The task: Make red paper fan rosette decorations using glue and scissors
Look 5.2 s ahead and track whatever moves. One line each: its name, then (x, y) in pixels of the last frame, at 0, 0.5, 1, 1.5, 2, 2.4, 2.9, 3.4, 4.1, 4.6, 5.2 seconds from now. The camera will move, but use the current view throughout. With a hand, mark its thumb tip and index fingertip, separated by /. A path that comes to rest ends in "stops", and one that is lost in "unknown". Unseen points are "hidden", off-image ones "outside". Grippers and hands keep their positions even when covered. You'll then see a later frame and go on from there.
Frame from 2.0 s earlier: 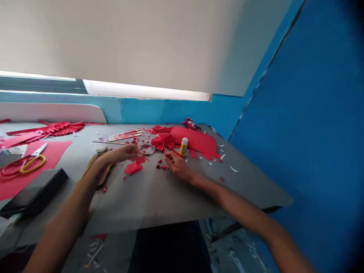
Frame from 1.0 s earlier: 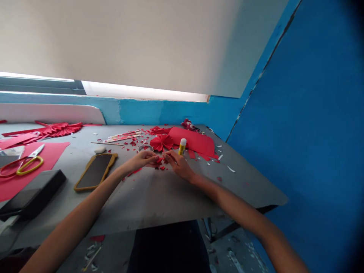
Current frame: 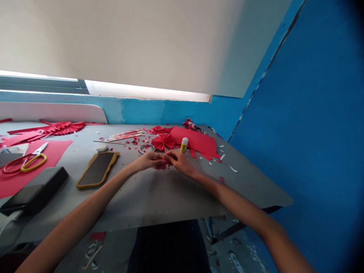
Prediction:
left hand: (166, 162)/(167, 163) (167, 163)/(168, 164) (165, 163)/(167, 163) (164, 166)/(167, 163) (165, 165)/(167, 164) (164, 164)/(166, 164) (166, 164)/(166, 166) (166, 163)/(167, 163) (162, 155)/(161, 153) (161, 151)/(161, 152) (166, 158)/(166, 155)

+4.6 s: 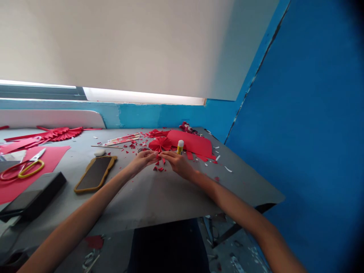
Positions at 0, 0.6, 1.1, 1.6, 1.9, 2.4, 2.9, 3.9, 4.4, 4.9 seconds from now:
left hand: (158, 154)/(158, 154) (162, 160)/(163, 158) (162, 158)/(164, 159) (164, 161)/(165, 159) (163, 162)/(163, 161) (165, 165)/(165, 162) (163, 161)/(164, 159) (161, 156)/(161, 157) (160, 154)/(160, 155) (159, 154)/(161, 153)
right hand: (168, 160)/(157, 157) (164, 157)/(165, 163) (164, 157)/(167, 163) (165, 156)/(168, 164) (164, 156)/(165, 160) (164, 158)/(165, 161) (164, 156)/(166, 161) (167, 158)/(160, 155) (167, 160)/(159, 157) (166, 157)/(161, 152)

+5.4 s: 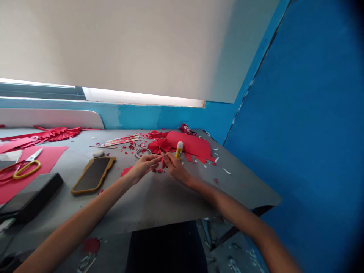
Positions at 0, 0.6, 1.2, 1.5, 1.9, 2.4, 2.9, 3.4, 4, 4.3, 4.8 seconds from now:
small red paper piece: hidden hidden hidden hidden hidden hidden hidden (130, 164) (129, 161) (148, 162) (155, 162)
left hand: (161, 159)/(164, 158) (163, 161)/(164, 164) (163, 163)/(163, 165) (162, 163)/(163, 166) (163, 164)/(164, 166) (159, 159)/(162, 159) (156, 157)/(156, 158) (131, 169)/(132, 165) (128, 165)/(128, 164) (150, 162)/(151, 163) (157, 165)/(156, 163)
right hand: (164, 156)/(165, 164) (167, 154)/(166, 164) (163, 160)/(165, 166) (163, 163)/(164, 167) (164, 163)/(164, 168) (169, 154)/(167, 154) (168, 154)/(166, 154) (166, 157)/(164, 157) (165, 158)/(163, 158) (161, 163)/(158, 159) (161, 164)/(156, 158)

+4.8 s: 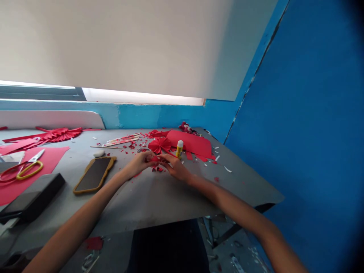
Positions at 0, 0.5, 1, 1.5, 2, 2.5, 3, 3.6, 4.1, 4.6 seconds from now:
small red paper piece: (155, 161) (155, 164) (162, 158) (161, 159) (161, 161) stops
left hand: (158, 164)/(156, 162) (156, 158)/(158, 164) (162, 160)/(162, 158) (159, 157)/(163, 158) (161, 163)/(163, 160) (162, 165)/(162, 163) (161, 162)/(162, 160) (161, 163)/(160, 162) (161, 164)/(164, 162) (161, 165)/(162, 164)
right hand: (161, 164)/(156, 157) (162, 164)/(156, 162) (162, 153)/(163, 155) (160, 156)/(163, 159) (161, 157)/(162, 160) (160, 158)/(164, 163) (162, 158)/(163, 163) (160, 161)/(162, 164) (162, 160)/(164, 165) (162, 162)/(164, 166)

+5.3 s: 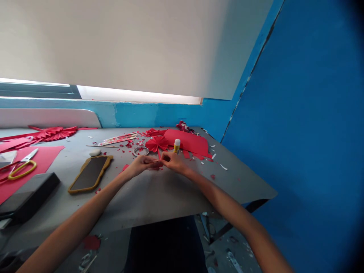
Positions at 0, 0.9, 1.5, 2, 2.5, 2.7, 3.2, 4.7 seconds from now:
right hand: (159, 161)/(163, 162) (159, 155)/(163, 161) (160, 152)/(165, 162) (159, 156)/(161, 160) (159, 157)/(161, 163) (160, 158)/(162, 163) (160, 155)/(162, 160) (160, 153)/(164, 160)

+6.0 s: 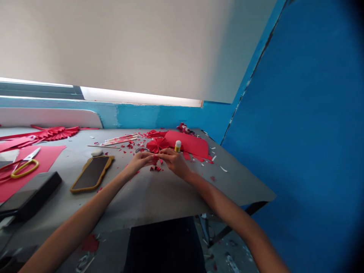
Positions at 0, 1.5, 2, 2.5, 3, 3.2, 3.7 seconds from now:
right hand: (164, 158)/(155, 156) (159, 156)/(160, 159) (162, 152)/(161, 156) (162, 155)/(162, 157) (161, 157)/(158, 156) (162, 156)/(158, 155) (163, 157)/(155, 154)

